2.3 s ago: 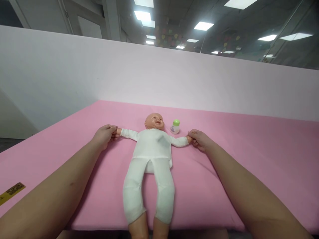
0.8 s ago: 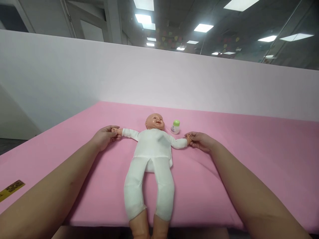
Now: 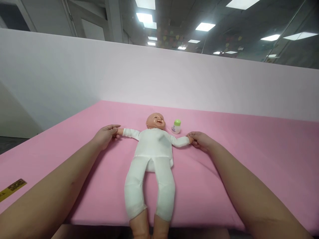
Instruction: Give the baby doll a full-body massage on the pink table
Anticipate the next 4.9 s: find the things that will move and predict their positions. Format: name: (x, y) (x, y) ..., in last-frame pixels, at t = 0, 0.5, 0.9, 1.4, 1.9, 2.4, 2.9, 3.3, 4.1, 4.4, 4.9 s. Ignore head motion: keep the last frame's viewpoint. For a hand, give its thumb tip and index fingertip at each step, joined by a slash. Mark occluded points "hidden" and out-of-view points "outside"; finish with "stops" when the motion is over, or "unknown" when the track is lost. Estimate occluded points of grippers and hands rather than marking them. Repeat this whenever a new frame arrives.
left hand: (120, 129)/(120, 127) (121, 130)/(121, 128) (120, 129)/(120, 128) (120, 129)/(120, 128) (118, 130)/(118, 126) (112, 130)/(113, 130) (108, 129)/(110, 130) (105, 130)/(108, 128) (111, 129)/(110, 129) (112, 131)/(111, 129) (108, 130)/(109, 128)
right hand: (189, 138)/(189, 138) (191, 141)/(190, 139) (189, 138)/(189, 136) (190, 137)/(188, 134) (190, 133)/(189, 133) (195, 134)/(194, 130) (195, 130)/(197, 132) (196, 131)/(195, 131) (193, 139)/(191, 135) (192, 137)/(193, 136) (196, 134)/(194, 133)

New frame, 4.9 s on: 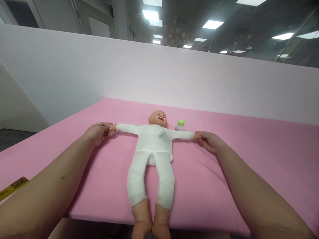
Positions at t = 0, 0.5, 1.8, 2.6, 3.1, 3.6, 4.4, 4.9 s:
baby doll in white suit: (154, 146) (153, 146) (155, 152) stops
left hand: (112, 127)/(112, 125) (122, 128)/(123, 125) (134, 127)/(132, 129) (143, 142)/(153, 136) (131, 126)/(129, 125) (137, 128)/(135, 125) (144, 137)/(145, 133) (130, 125)/(128, 126)
right hand: (200, 135)/(197, 133) (195, 134)/(193, 129) (183, 130)/(184, 132) (170, 149)/(161, 141) (184, 131)/(183, 129) (180, 132)/(181, 123) (171, 144)/(166, 137) (185, 132)/(190, 128)

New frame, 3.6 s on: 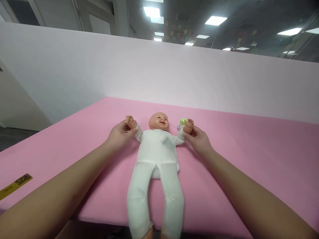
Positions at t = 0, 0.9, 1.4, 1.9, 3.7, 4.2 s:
left hand: (138, 129)/(136, 127) (145, 140)/(147, 135) (131, 126)/(128, 127) (140, 134)/(140, 130) (144, 140)/(145, 133) (142, 147)/(154, 146)
right hand: (184, 134)/(185, 125) (175, 147)/(169, 140) (189, 133)/(194, 129) (183, 137)/(185, 123) (182, 139)/(183, 130) (171, 155)/(166, 157)

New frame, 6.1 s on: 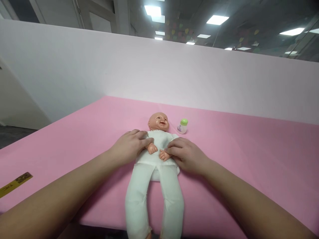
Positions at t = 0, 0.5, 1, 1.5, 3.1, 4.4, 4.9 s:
left hand: (147, 146)/(154, 142) (131, 127)/(130, 126) (130, 126)/(128, 126) (147, 143)/(147, 137) unknown
right hand: (172, 154)/(166, 156) (191, 128)/(194, 125) (191, 134)/(194, 132) (176, 147)/(173, 140) (193, 129)/(199, 123) unknown

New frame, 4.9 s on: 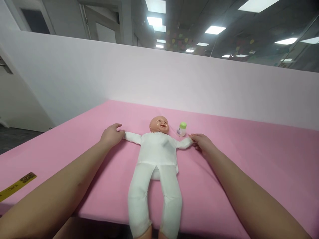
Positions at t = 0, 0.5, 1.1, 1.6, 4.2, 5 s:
baby doll in white suit: (158, 158) (158, 158) (159, 160) (160, 160) (161, 158) (166, 160)
left hand: (124, 131)/(122, 125) (157, 134)/(154, 128) (160, 136)/(155, 131) (161, 137)/(156, 130) unknown
right hand: (190, 138)/(193, 139) (184, 143)/(181, 143) (175, 145)/(173, 140) (175, 145)/(173, 139) (193, 130)/(190, 126) (164, 156)/(165, 153)

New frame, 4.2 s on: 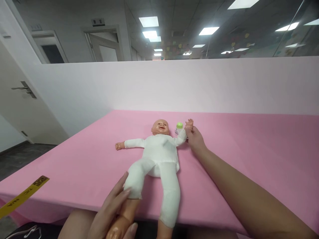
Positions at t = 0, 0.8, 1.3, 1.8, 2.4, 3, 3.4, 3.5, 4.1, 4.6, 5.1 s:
right hand: (186, 128)/(185, 125) (161, 153)/(162, 150) (181, 132)/(182, 132) (188, 135)/(192, 136) (164, 149)/(162, 144) (171, 140)/(169, 138) (191, 134)/(196, 129) (190, 135)/(196, 131) (186, 132)/(193, 128) (177, 137)/(177, 126) (171, 152)/(162, 143)

